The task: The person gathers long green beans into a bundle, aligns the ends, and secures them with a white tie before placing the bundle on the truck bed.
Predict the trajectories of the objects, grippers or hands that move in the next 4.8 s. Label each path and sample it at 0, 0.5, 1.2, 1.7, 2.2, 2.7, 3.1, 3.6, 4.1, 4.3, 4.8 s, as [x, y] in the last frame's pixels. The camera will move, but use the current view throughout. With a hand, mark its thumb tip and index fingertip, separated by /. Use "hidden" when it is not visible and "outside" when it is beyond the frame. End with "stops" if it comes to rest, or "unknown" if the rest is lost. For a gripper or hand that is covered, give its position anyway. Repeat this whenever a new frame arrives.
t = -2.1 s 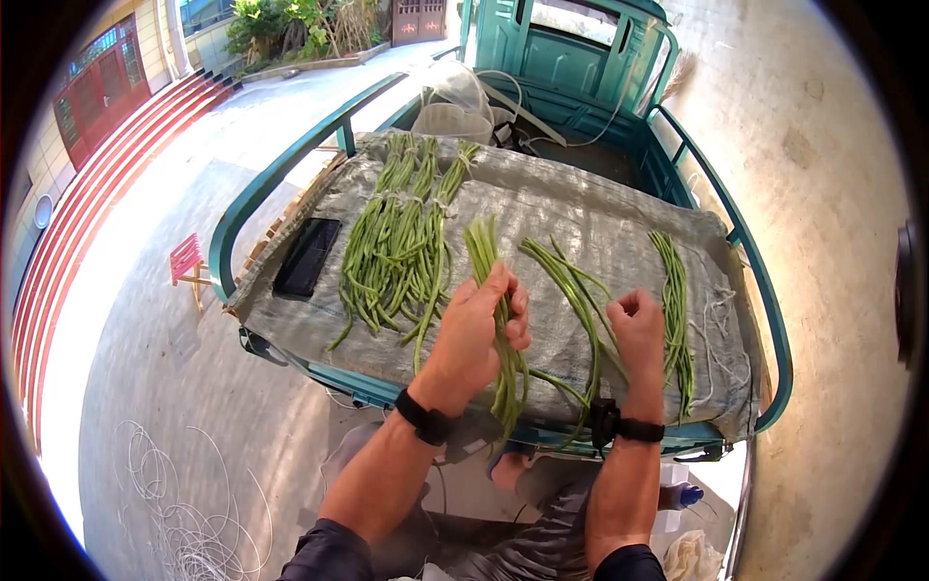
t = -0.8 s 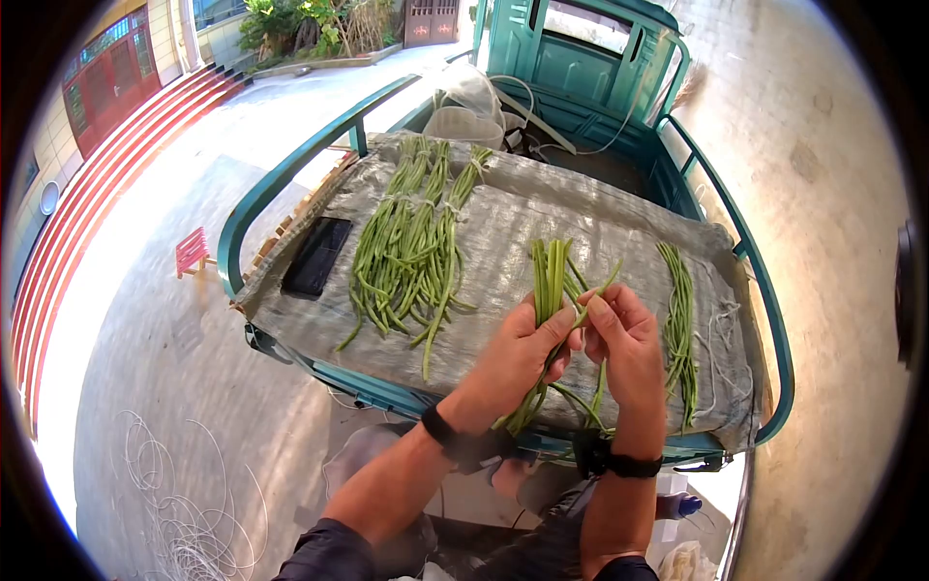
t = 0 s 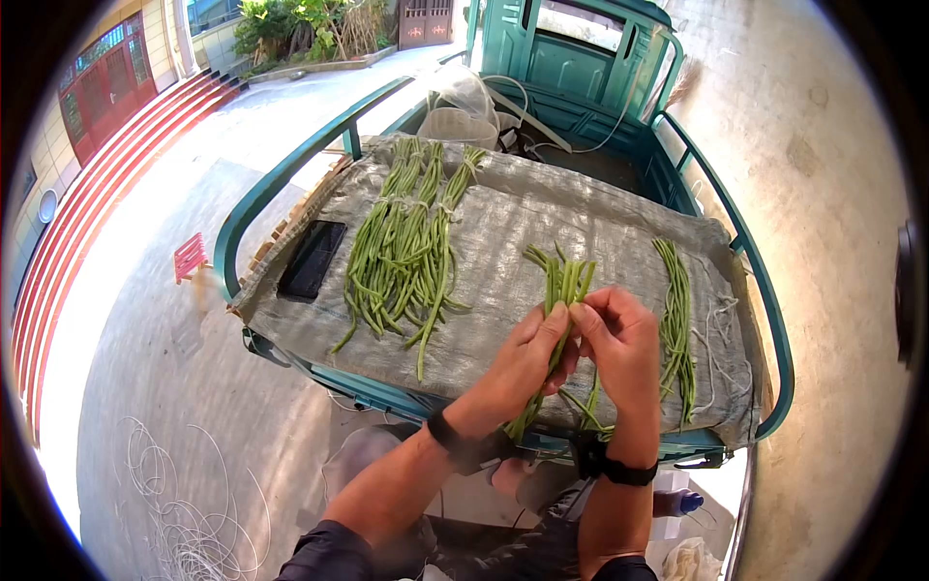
bunch of long green beans: [556, 340] [569, 336] [574, 334] [540, 333] [487, 317] [499, 327] [504, 334] [492, 327] [533, 330] [553, 336] [561, 344]
single long green bean: hidden hidden hidden [595, 327] [591, 322] [593, 316] [529, 336] [503, 340] [551, 318] [571, 319] [577, 321]
left hand: [559, 307]/[581, 329] [576, 352]/[585, 342] [595, 341]/[587, 321] [560, 302]/[565, 313] [482, 253]/[502, 267] [492, 271]/[508, 283] [492, 277]/[511, 283] [462, 267]/[489, 271] [540, 291]/[560, 309] [567, 307]/[582, 322] [560, 314]/[574, 350]
right hand: [575, 306]/[580, 316] [582, 314]/[592, 325] [586, 312]/[596, 323] [632, 290]/[633, 300] [597, 322]/[607, 325] [592, 299]/[597, 303] [537, 349]/[552, 342] [530, 381]/[543, 370] [578, 307]/[578, 311] [584, 305]/[586, 312] [585, 314]/[590, 317]

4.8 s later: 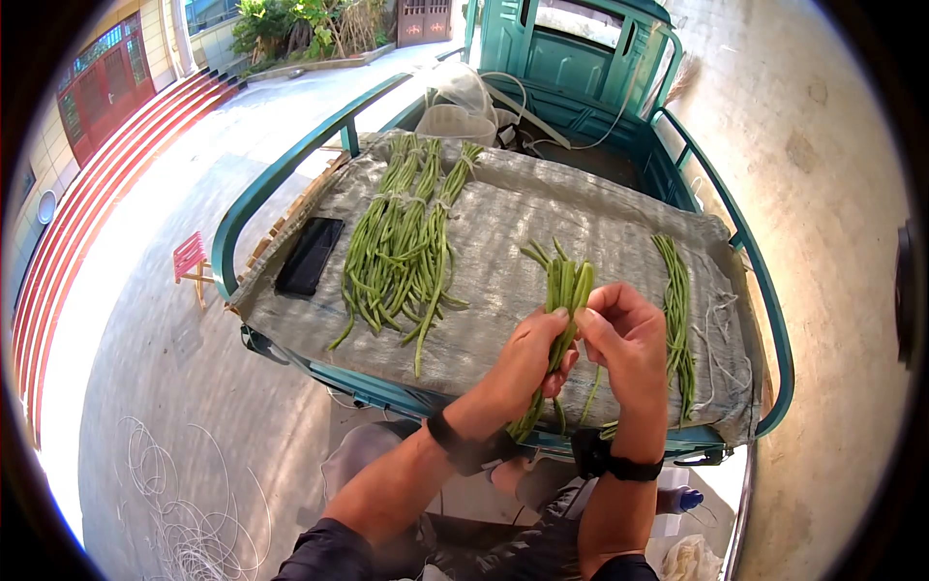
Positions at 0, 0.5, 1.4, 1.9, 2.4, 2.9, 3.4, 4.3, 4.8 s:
bunch of long green beans: [559, 340] [548, 336] [564, 344] [577, 328] [577, 323] [575, 325] [579, 329] [482, 311] [479, 311]
single long green bean: [575, 317] [634, 375] [575, 325] hidden hidden hidden hidden hidden hidden
left hand: [558, 309]/[572, 345] [555, 303]/[572, 332] [562, 306]/[580, 349] [589, 339]/[595, 323] [595, 331]/[591, 313] [589, 342]/[573, 319] [595, 344]/[575, 329] [475, 245]/[490, 271] [477, 250]/[488, 271]
right hand: [583, 309]/[588, 313] [658, 342]/[638, 340] [581, 309]/[586, 316] [590, 308]/[597, 317] [601, 294]/[608, 304] [580, 311]/[591, 313] [592, 294]/[600, 305] [596, 318]/[603, 317] [591, 325]/[599, 321]

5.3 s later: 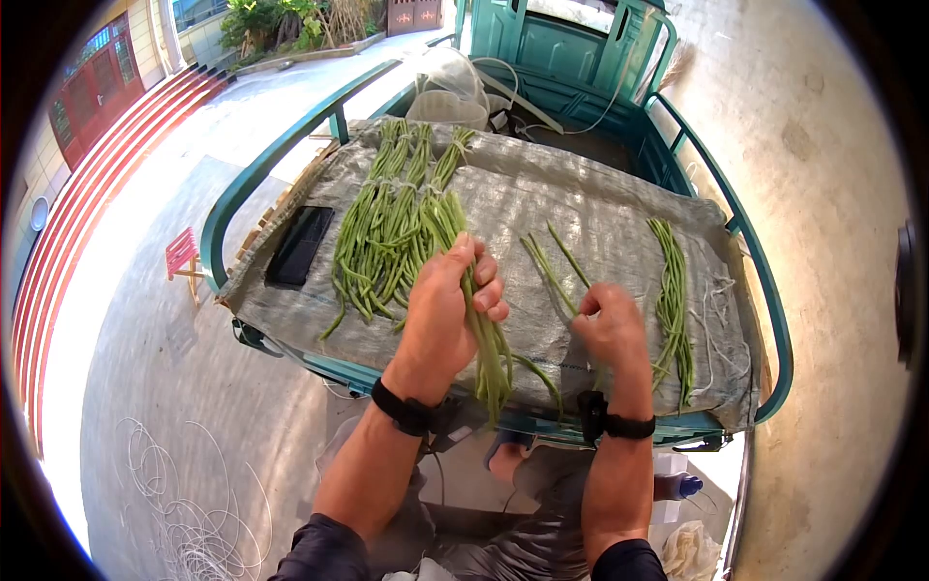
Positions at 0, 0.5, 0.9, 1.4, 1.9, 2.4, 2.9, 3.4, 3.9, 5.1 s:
bunch of long green beans: [473, 302] [470, 302] [475, 303] [487, 295] [495, 295] [504, 299] [511, 304] [512, 306] [457, 297] [469, 296]
single long green bean: [575, 311] [564, 308] [558, 299] [579, 277] [528, 302] [521, 304] [524, 308] hidden hidden hidden
single long green bean: [563, 296] [551, 301] [525, 248] [525, 248] [525, 248] [525, 248] [525, 248] [525, 248] [525, 248] [553, 294]
left hand: [467, 238]/[478, 253] [463, 238]/[474, 253] [470, 240]/[483, 257] [487, 242]/[500, 266] [490, 243]/[534, 266] [499, 248]/[539, 263] [502, 251]/[542, 261] [505, 252]/[550, 272] [429, 223]/[445, 240] [458, 233]/[476, 249]
right hand: [585, 317]/[592, 312] [565, 318]/[575, 309] [551, 301]/[561, 300] [585, 276]/[592, 274] [540, 314]/[548, 307] [532, 312]/[536, 307] [534, 314]/[532, 300] [529, 316]/[530, 299] [546, 377]/[538, 351] [558, 302]/[561, 297]

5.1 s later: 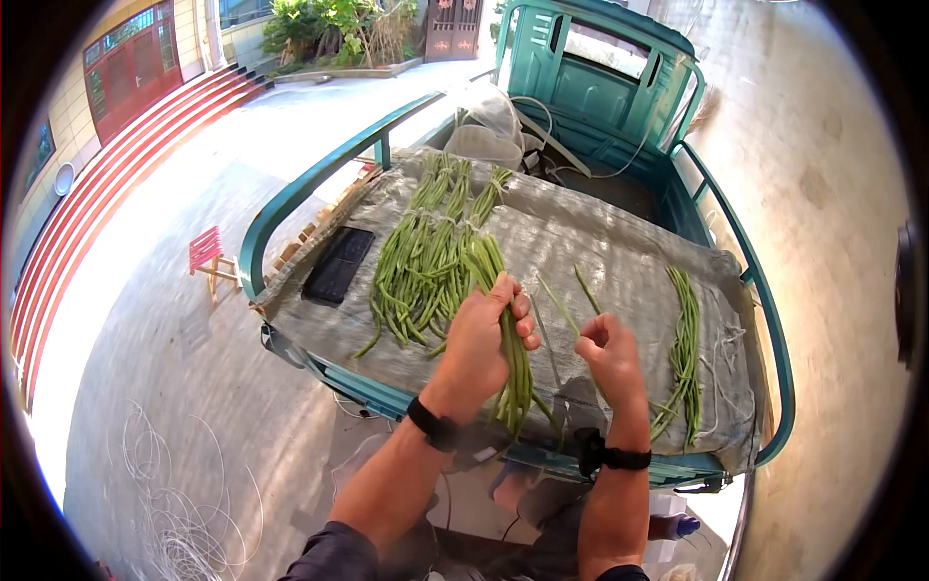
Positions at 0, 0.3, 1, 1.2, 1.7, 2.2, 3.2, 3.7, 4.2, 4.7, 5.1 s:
bunch of long green beans: [508, 331] [511, 336] [526, 341] [525, 341] [522, 340] [524, 339] [534, 323] [540, 326] [543, 327] [536, 327] [530, 336]
single long green bean: [579, 336] [575, 338] [558, 353] [549, 357] [536, 372] hidden hidden hidden hidden hidden hidden
single long green bean: [595, 306] [595, 306] [595, 306] [595, 306] [595, 306] [595, 306] [595, 306] [595, 306] [618, 344] [615, 347] [600, 366]
left hand: [504, 274]/[518, 290] [507, 276]/[522, 294] [495, 272]/[534, 306] [484, 270]/[534, 303] [529, 285]/[535, 303] [530, 284]/[541, 303] [559, 300]/[543, 294] [566, 306]/[560, 298] [567, 310]/[567, 280] [556, 295]/[564, 309] [538, 290]/[554, 309]
right hand: [582, 343]/[585, 338] [577, 337]/[578, 314] [558, 361]/[552, 335] [556, 368]/[548, 345] [540, 383]/[543, 359] [539, 386]/[550, 363] [553, 385]/[558, 367] [621, 337]/[632, 333] [611, 348]/[627, 348] [613, 336]/[621, 340] [596, 356]/[607, 353]

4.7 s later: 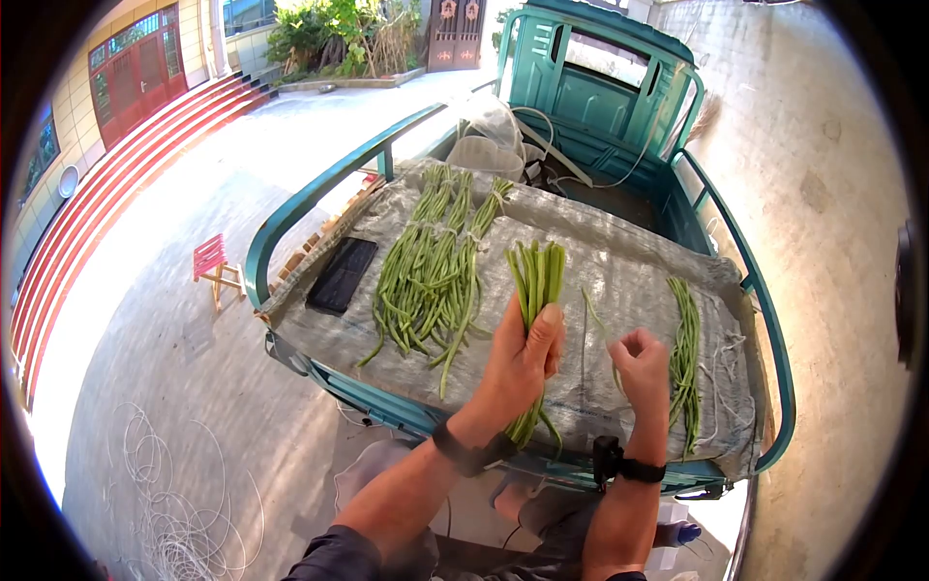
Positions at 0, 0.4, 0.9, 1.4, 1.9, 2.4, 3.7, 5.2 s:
bunch of long green beans: [533, 337] [528, 346] [521, 348] [553, 344] [578, 356] [585, 365] [613, 373] [614, 370]
single long green bean: [611, 356] [589, 371] [547, 380] [583, 341] [695, 337] [687, 341] hidden hidden
left hand: [552, 306]/[561, 319] [536, 301]/[551, 320] [513, 293]/[533, 310] [568, 323]/[578, 337] [601, 350]/[611, 341] [605, 348]/[613, 366] [613, 393]/[630, 353] [626, 387]/[629, 350]
right hand: [611, 345]/[619, 349] [592, 365]/[603, 361] [558, 413]/[575, 403] [592, 366]/[589, 361] [633, 341]/[634, 339] [630, 341]/[632, 341] [637, 371]/[664, 357] [673, 368]/[686, 342]

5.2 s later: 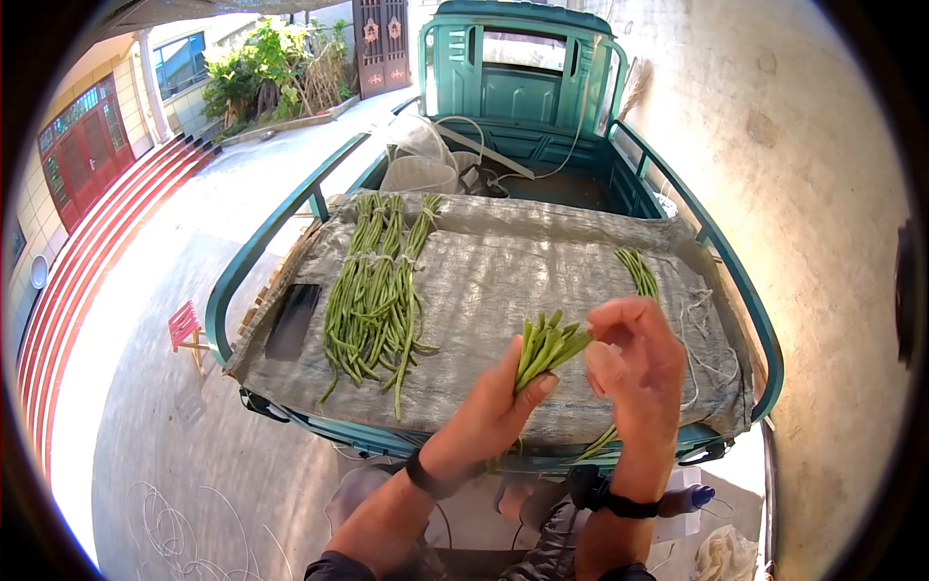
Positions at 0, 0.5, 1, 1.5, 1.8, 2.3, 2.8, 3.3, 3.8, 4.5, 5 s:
bunch of long green beans: [537, 363] [543, 359] [545, 357] [532, 371] [533, 371] [542, 360] [536, 366] [530, 379] [549, 399] [568, 371] [540, 382]
left hand: [553, 378]/[552, 339] [554, 375]/[545, 352] [553, 381]/[551, 356] [552, 377]/[559, 335] [554, 373]/[563, 337] [554, 376]/[553, 345] [555, 385]/[563, 354] [536, 375]/[558, 387] [559, 427]/[556, 435] [567, 394]/[554, 357] [553, 378]/[572, 389]
right hand: [586, 351]/[599, 321] [522, 371]/[560, 335] [522, 359]/[559, 338] [557, 362]/[563, 330] [554, 351]/[562, 326] [527, 372]/[564, 337] [521, 370]/[555, 336] [568, 371]/[566, 330] [537, 387]/[541, 374] [557, 340]/[572, 353] [551, 357]/[565, 335]

